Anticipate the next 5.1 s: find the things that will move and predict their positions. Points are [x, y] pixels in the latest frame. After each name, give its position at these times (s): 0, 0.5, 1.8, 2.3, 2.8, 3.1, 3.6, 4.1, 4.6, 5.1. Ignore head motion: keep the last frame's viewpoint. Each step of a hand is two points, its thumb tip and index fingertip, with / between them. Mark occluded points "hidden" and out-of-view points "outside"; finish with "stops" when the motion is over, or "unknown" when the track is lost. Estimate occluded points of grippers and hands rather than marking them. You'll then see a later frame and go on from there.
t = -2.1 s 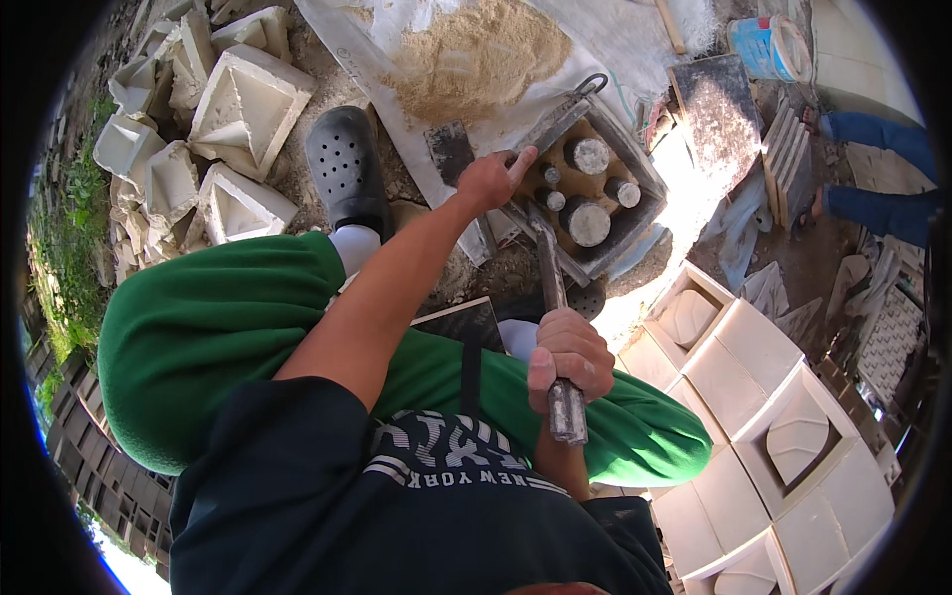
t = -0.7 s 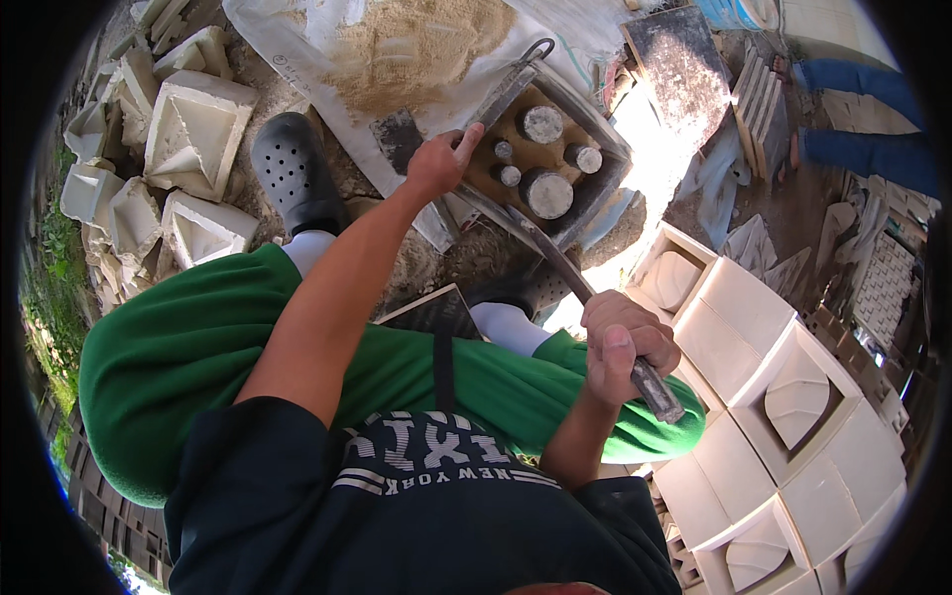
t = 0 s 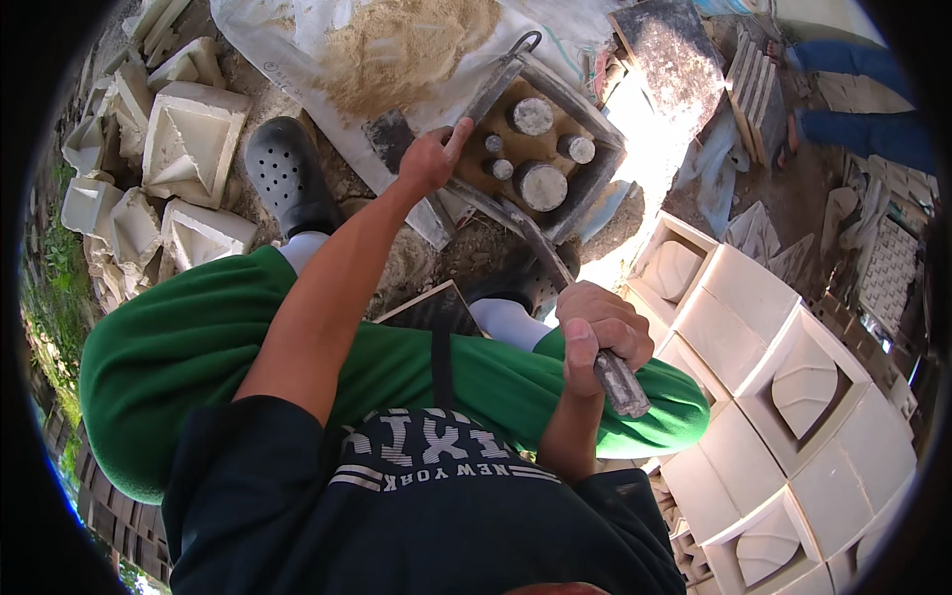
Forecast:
metal tamping rod: [562, 278] [558, 296] [546, 305] [547, 288] [564, 282] [550, 256] [524, 268] [515, 290] [516, 280] [537, 260]
right hand: [577, 317]/[583, 338] [571, 337]/[578, 353] [555, 367]/[561, 375] [565, 332]/[570, 346] [589, 333]/[597, 350] [574, 296]/[579, 315] [518, 323]/[531, 342] [500, 345]/[509, 362] [520, 325]/[530, 342] [568, 295]/[575, 316]

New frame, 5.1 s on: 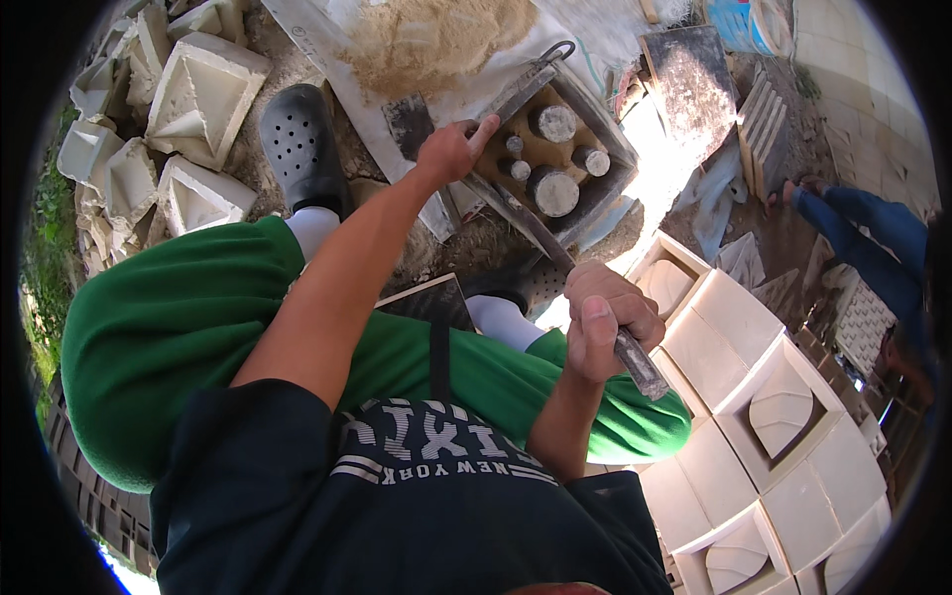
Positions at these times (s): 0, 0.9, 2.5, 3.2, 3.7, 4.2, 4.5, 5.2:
metal tamping rod: [562, 260] [537, 278] [551, 268] [540, 265] [541, 274] [557, 260] [556, 252] [586, 206]
right hand: [589, 297]/[592, 318] [525, 332]/[534, 344] [565, 318]/[570, 337] [538, 319]/[546, 333] [533, 326]/[543, 341] [573, 299]/[574, 314] [572, 282]/[580, 302] [667, 251]/[647, 271]

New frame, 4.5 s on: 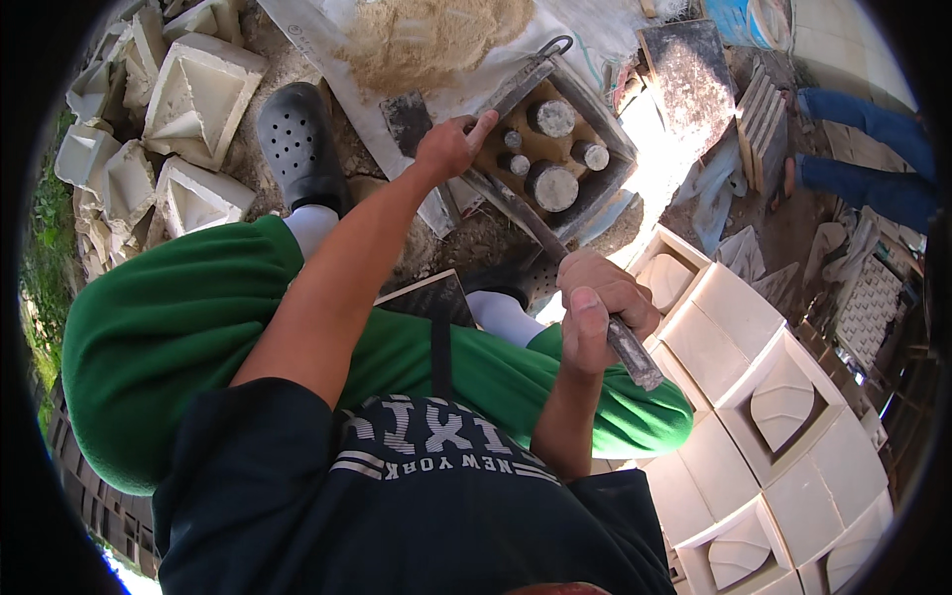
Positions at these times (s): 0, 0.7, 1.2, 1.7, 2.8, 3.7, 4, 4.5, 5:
metal tamping rod: [555, 248] [584, 202] [555, 189] [552, 205] [574, 227] [560, 212] [557, 216] [538, 236] [520, 237]
right hand: [572, 279]/[580, 299] [666, 246]/[646, 266] [592, 204]/[590, 223] [593, 233]/[591, 252] [618, 279]/[615, 289] [565, 253]/[574, 272] [565, 254]/[572, 271] [516, 300]/[536, 314] [475, 313]/[503, 323]

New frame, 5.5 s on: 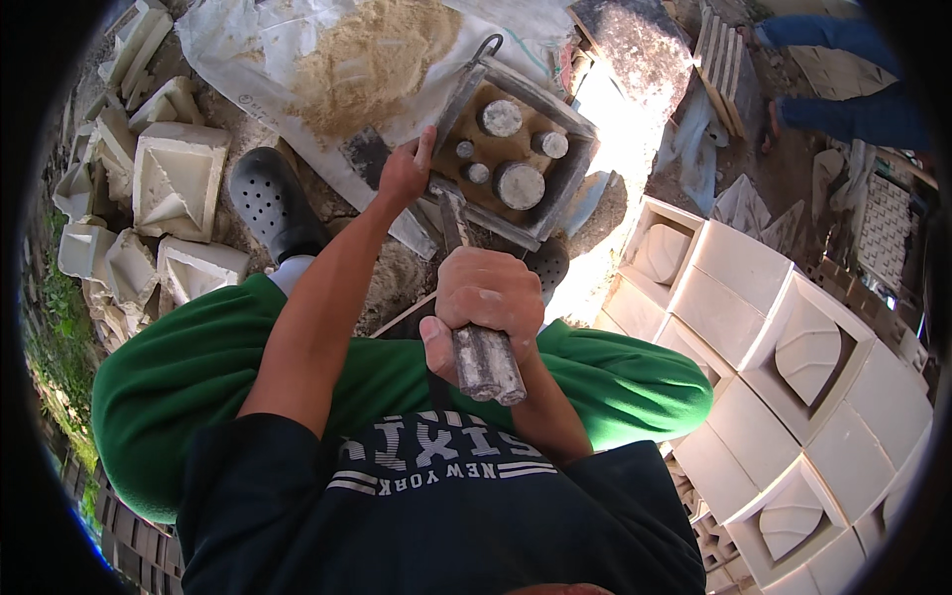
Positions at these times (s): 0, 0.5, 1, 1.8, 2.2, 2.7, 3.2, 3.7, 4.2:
metal tamping rod: [458, 241] [461, 229] [451, 249] [447, 262] [462, 277] [467, 260] [483, 237] [490, 228] [490, 204]
right hand: [426, 320]/[452, 325] [437, 296]/[463, 303] [417, 327]/[441, 331] [406, 346]/[428, 346] [426, 365]/[451, 369] [445, 328]/[468, 338] [500, 285]/[517, 289] [550, 274]/[544, 266] [534, 200]/[538, 221]

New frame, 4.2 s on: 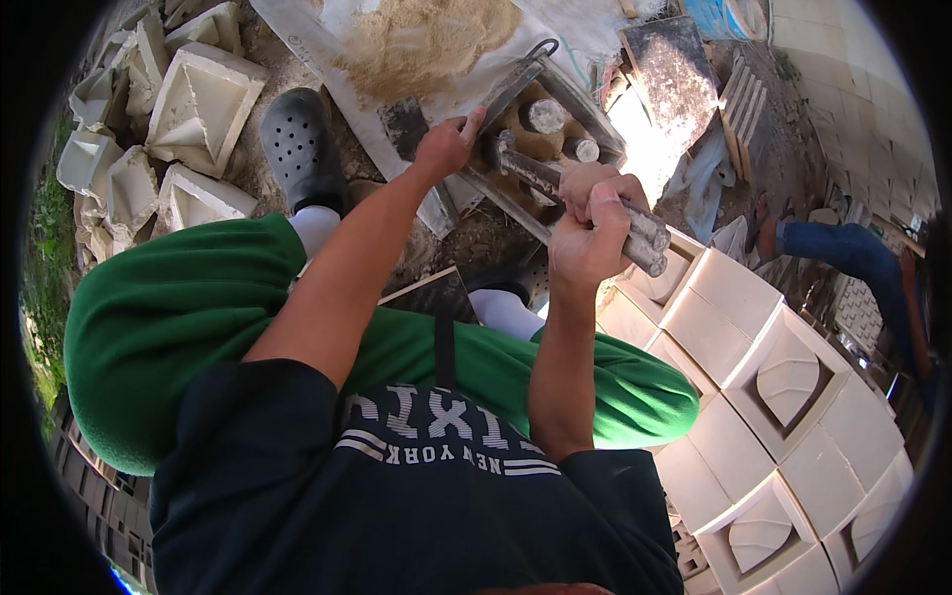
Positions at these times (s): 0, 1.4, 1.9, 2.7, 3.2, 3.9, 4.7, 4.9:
metal tamping rod: [553, 183] [521, 217] [501, 238] [474, 263] [482, 259] [714, 286] [758, 286] [757, 268]
left hand: [481, 110]/[470, 130] [477, 111]/[466, 131] [476, 115]/[464, 136] [473, 107]/[460, 127] [476, 108]/[462, 122] [504, 142]/[508, 127] [514, 161]/[514, 126] [508, 162]/[520, 127]
right hand: [595, 188]/[592, 208] [491, 308]/[517, 303] [451, 329]/[475, 320] [421, 367]/[437, 349] [419, 356]/[448, 345] [809, 363]/[775, 364] [819, 318]/[790, 328] [820, 292]/[789, 306]

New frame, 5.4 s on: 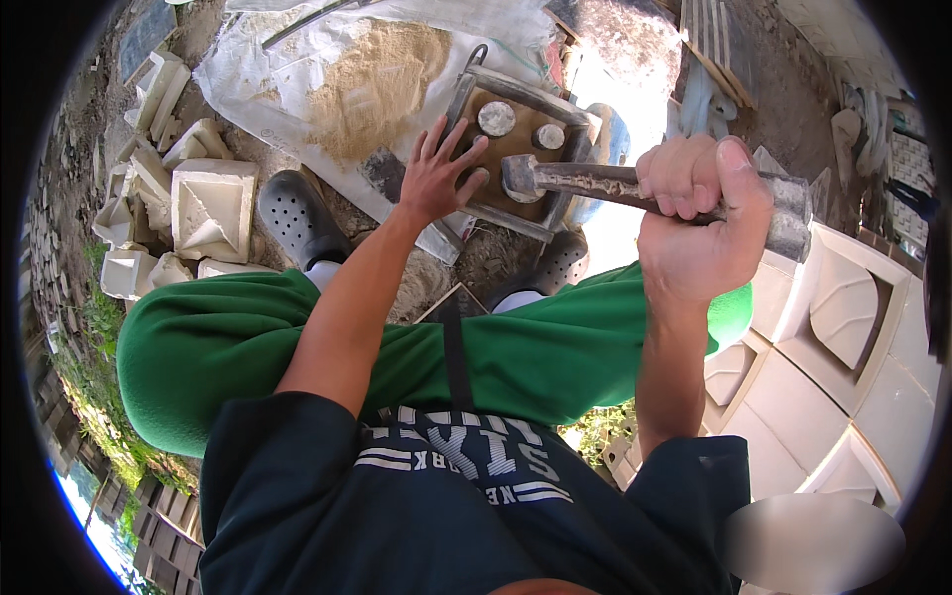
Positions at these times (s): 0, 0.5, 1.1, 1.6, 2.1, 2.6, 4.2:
metal tamping rod: [625, 184] [533, 186] [546, 186] [555, 183] [558, 197] [562, 184] [517, 159]
right hand: [733, 150]/[709, 206] [578, 139]/[580, 188] [575, 155]/[565, 181] [571, 134]/[559, 155] [579, 169]/[569, 194] [602, 152]/[582, 153] [579, 123]/[589, 160]

